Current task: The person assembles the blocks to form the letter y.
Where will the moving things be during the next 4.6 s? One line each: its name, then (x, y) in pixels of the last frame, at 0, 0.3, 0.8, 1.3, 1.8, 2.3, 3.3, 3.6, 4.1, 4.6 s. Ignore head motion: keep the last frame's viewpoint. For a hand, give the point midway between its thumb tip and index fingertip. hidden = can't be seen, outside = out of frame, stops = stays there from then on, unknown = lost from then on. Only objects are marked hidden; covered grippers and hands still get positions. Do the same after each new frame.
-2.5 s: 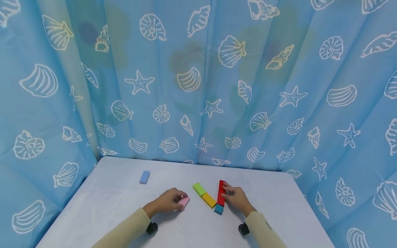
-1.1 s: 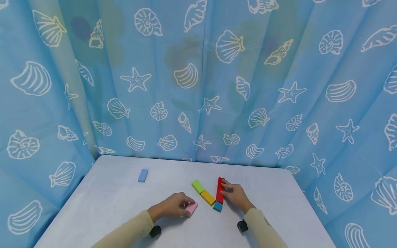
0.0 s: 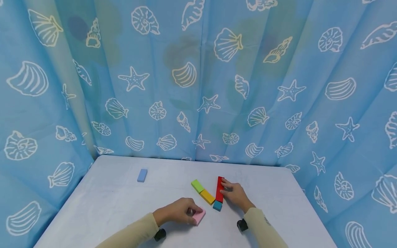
pink rectangular block: (198, 216) (202, 219) (207, 221) (208, 222) (210, 222) (212, 221) (214, 218) stops
left hand: (204, 213) (206, 214) (213, 217) (214, 217) (215, 218) (216, 217) (219, 215) stops

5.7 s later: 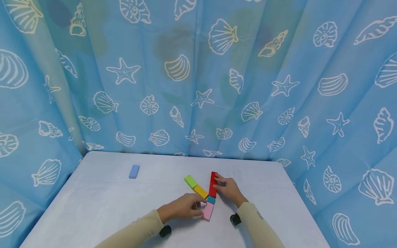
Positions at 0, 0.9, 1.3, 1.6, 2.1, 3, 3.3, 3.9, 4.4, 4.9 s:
left hand: (208, 205) (185, 185) (175, 180) (169, 177) (156, 170) (148, 165) (145, 164) (140, 166) stops

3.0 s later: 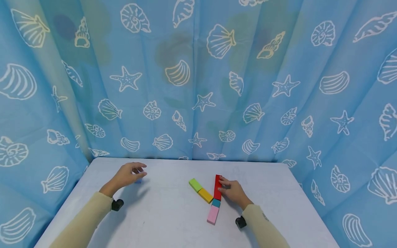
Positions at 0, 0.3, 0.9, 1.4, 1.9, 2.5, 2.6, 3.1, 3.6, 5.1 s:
light blue rectangular block: (139, 178) (139, 178) (139, 178) (139, 176) (140, 176) (142, 180) (143, 181) (151, 187) (157, 192) (173, 206)
left hand: (152, 169) (149, 169) (145, 170) (145, 170) (146, 172) (148, 175) (149, 176) (157, 182) (163, 186) (180, 200)

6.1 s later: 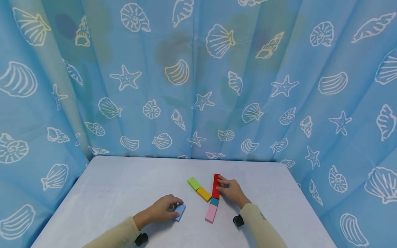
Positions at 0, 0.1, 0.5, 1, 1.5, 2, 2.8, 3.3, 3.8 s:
light blue rectangular block: (179, 211) (180, 212) (180, 212) (184, 216) (188, 220) (195, 226) (205, 230) stops
left hand: (186, 206) (186, 206) (186, 209) (189, 214) (194, 218) (200, 224) (210, 228) stops

